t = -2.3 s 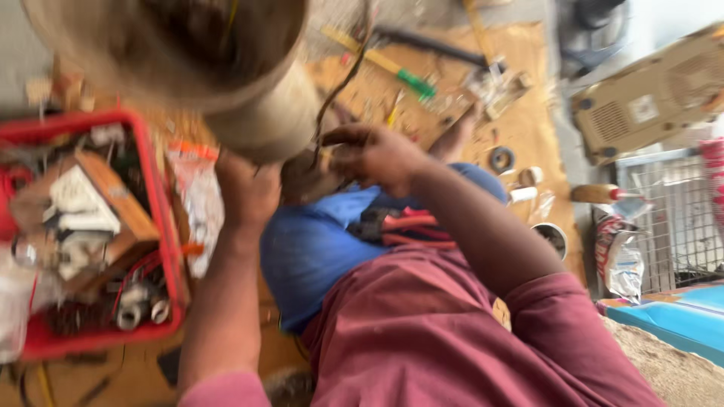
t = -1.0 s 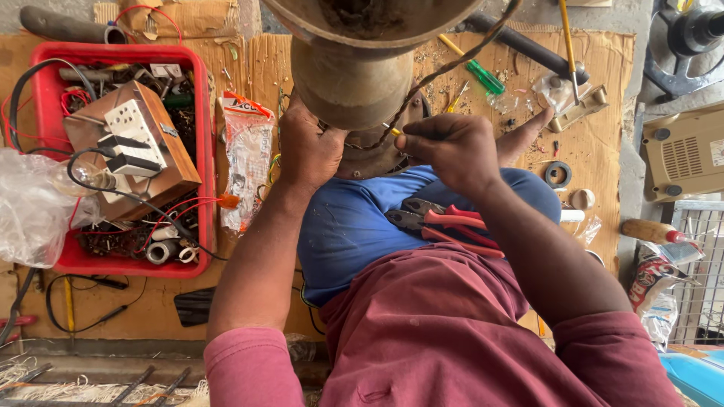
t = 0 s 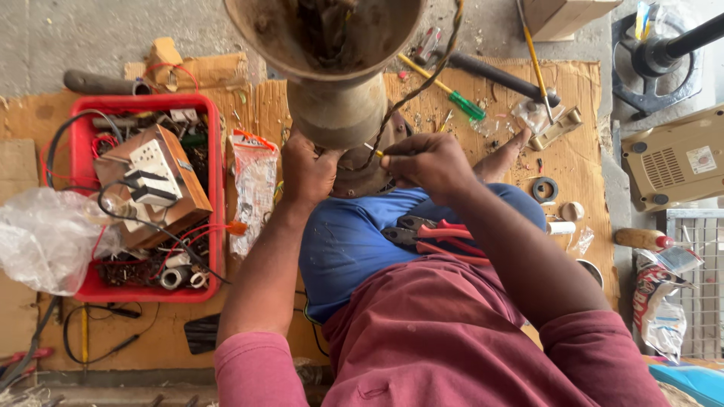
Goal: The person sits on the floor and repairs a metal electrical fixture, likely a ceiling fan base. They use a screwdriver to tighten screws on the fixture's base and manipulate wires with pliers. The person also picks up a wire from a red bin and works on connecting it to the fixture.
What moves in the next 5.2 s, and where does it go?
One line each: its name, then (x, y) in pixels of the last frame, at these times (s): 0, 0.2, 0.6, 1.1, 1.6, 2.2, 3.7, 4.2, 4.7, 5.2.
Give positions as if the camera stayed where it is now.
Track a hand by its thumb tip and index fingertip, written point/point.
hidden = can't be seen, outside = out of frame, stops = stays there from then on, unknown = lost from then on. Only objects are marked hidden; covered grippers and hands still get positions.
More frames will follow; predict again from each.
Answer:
metal ceiling fan motor with downrod and canopy cups: (334, 90) (338, 82) (336, 101) (287, 101) (291, 101) (363, 99) (364, 93) (351, 97) stops
small yellow screwdriver: (382, 155) (401, 161) (440, 157) hidden hidden hidden (383, 192) (379, 194) (376, 196) (390, 185)
left hand: (349, 141)/(333, 122) (352, 140)/(333, 116) (346, 143)/(337, 126) (330, 167)/(321, 150) (315, 178)/(312, 168) (332, 169)/(325, 153) (338, 153)/(332, 151) (335, 159)/(317, 147) (329, 160)/(318, 149) (338, 156)/(325, 150)
right hand: (387, 160)/(387, 156) (391, 148)/(389, 148) (435, 140)/(429, 135) outside outside (510, 247)/(482, 239) (353, 152)/(355, 168) (350, 152)/(350, 167) (346, 161)/(346, 166) (366, 156)/(361, 162)

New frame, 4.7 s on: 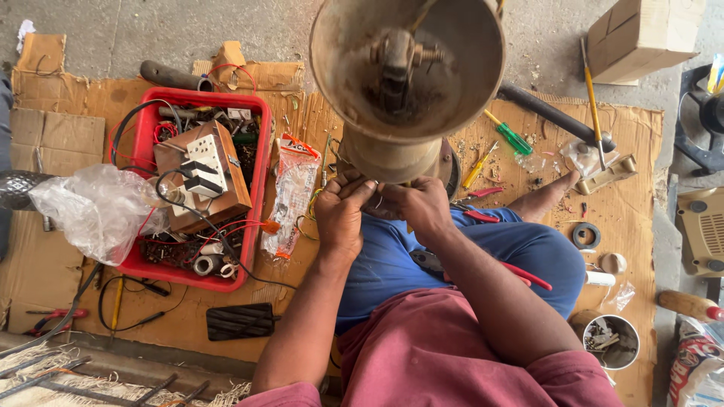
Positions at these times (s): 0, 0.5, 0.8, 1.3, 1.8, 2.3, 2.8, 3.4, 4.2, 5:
metal ceiling fan motor with downrod and canopy cups: (396, 130) (399, 128) (397, 131) (398, 125) (392, 130) (388, 128) (386, 129) (387, 125) (357, 119) (368, 125)
small yellow screwdriver: (409, 224) (426, 217) (452, 206) (440, 206) (445, 199) (445, 205) (446, 213) (453, 212) (468, 207) (437, 199)
left hand: (369, 182)/(359, 170) (379, 179)/(367, 173) (386, 200)/(383, 185) (338, 200)/(348, 184) (354, 191)/(374, 179) (391, 188)/(397, 178) (409, 195)/(411, 186) (401, 200)/(406, 190) (387, 202)/(394, 191) (407, 200)/(413, 191)
right hand: (385, 185)/(384, 189) (407, 185)/(401, 190) (418, 194)/(415, 194) (410, 187)/(406, 186) (412, 194)/(414, 194) (414, 193)/(416, 196) (422, 197)/(419, 192) (420, 209)/(423, 180) (435, 187)/(437, 185) (418, 200)/(423, 201)

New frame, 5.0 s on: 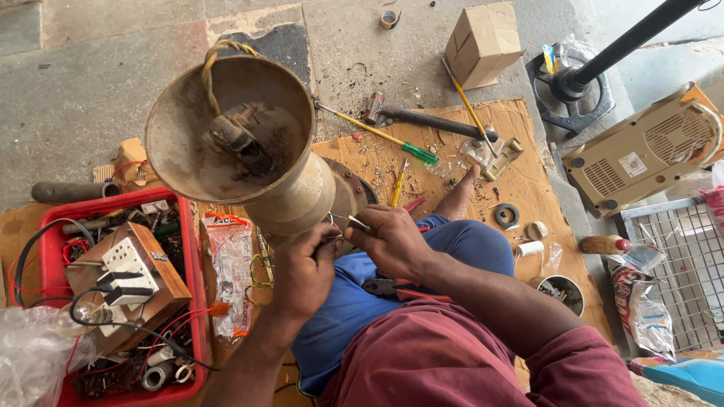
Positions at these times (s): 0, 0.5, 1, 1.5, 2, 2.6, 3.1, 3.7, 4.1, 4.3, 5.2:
metal ceiling fan motor with downrod and canopy cups: (277, 181) (296, 177) (306, 176) (308, 173) (310, 172) (311, 164) (315, 166) (324, 169) (320, 165) (314, 167) (293, 168)
small yellow screwdriver: (364, 226) (410, 215) (377, 235) (375, 235) (375, 231) (368, 215) (378, 230) (376, 244) (383, 225) (380, 226) (366, 228)
right hand: (348, 233)/(353, 232) (380, 188)/(394, 207) (346, 230)/(346, 232) (349, 231)/(348, 232) (348, 228)/(348, 228) (352, 223)/(353, 227) (356, 228)/(352, 218) (355, 221)/(351, 223) (361, 222)/(357, 212) (352, 225)/(351, 216) (348, 225)/(345, 215)

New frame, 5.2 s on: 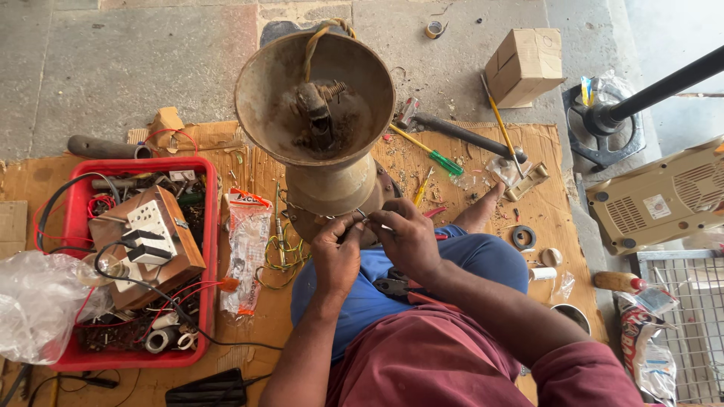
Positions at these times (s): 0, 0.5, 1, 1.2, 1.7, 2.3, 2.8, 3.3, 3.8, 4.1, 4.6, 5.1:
metal ceiling fan motor with downrod and canopy cups: (326, 161) (328, 183) (325, 158) (323, 169) (324, 179) (321, 183) (332, 178) (329, 179) (304, 201) (276, 222) (357, 161) (373, 123)
small yellow screwdriver: (388, 230) (393, 247) (378, 228) (368, 218) (369, 220) (371, 220) (382, 219) (383, 223) (431, 238) hidden hidden hidden
left hand: (359, 224)/(363, 216) (359, 229)/(360, 223) (353, 223)/(354, 209) (354, 220)/(357, 215) (344, 225)/(345, 225) (348, 222)/(348, 220) (354, 218)/(355, 215) (357, 220)/(356, 220) (349, 247)/(346, 242) (349, 244)/(346, 249) (377, 194)/(378, 189) (357, 200)/(370, 193)
right hand: (371, 224)/(370, 214) (368, 223)/(366, 228) (370, 226)/(364, 217) (365, 222)/(368, 215) (357, 216)/(363, 209) (357, 209)/(361, 220) (365, 217)/(364, 211) (367, 212)/(370, 223) (413, 191)/(403, 192) (396, 216)/(391, 207) (438, 221)/(438, 216) unknown

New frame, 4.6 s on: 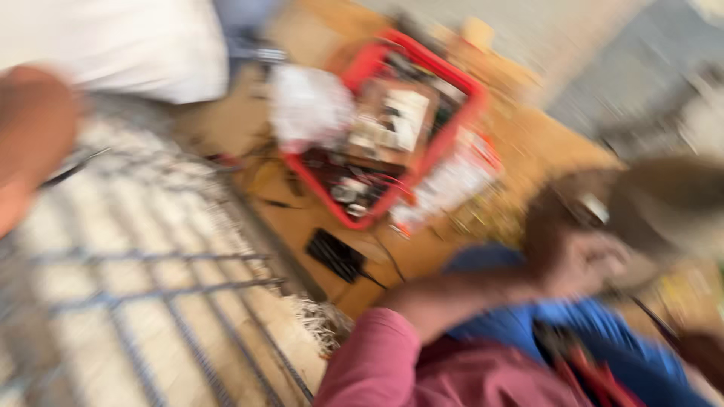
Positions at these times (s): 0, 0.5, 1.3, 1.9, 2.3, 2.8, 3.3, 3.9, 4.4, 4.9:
metal ceiling fan motor with downrod and canopy cups: (645, 215) outside (538, 145) (549, 151) (576, 184) (582, 196) (585, 194) (579, 193) (545, 154) (534, 146)
small red-handled wire cutter pliers: (663, 363) (663, 363) (663, 363) (623, 317) (607, 295) (603, 289) (594, 289) (666, 342) (602, 304) (613, 291)
left hand: (633, 263)/(636, 259) (605, 250)/(628, 257) (547, 235)/(554, 231) (561, 236)/(565, 234) (591, 259)/(595, 254) (597, 261)/(599, 263) (599, 263)/(604, 259) (591, 261)/(593, 265) (557, 239)/(563, 235) (538, 230)/(546, 225)

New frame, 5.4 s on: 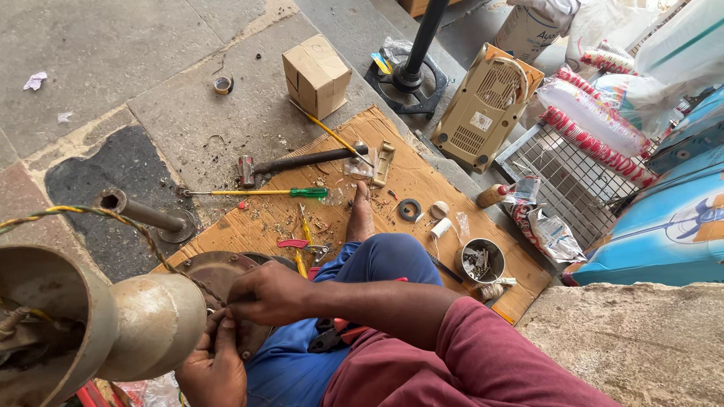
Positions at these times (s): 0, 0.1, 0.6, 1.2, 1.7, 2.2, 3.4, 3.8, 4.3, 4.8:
metal ceiling fan motor with downrod and canopy cups: (124, 326) (124, 325) (130, 329) (176, 306) (177, 306) (131, 328) (182, 295) (189, 286) (193, 286) (199, 283)
left hand: (229, 319)/(230, 310) (229, 320)/(227, 312) (221, 326)/(217, 321) (236, 307)/(229, 306) (235, 309)/(231, 307) (227, 323)/(217, 313) (238, 312)/(239, 308) stops
right hand: (235, 313)/(235, 306) (233, 313)/(235, 305) (219, 289)/(233, 292) (268, 289)/(258, 282) (251, 303)/(240, 292) (241, 314)/(225, 308) (255, 299)/(239, 295) (253, 296)/(250, 292) (262, 296)/(248, 289) (258, 289)/(259, 289)

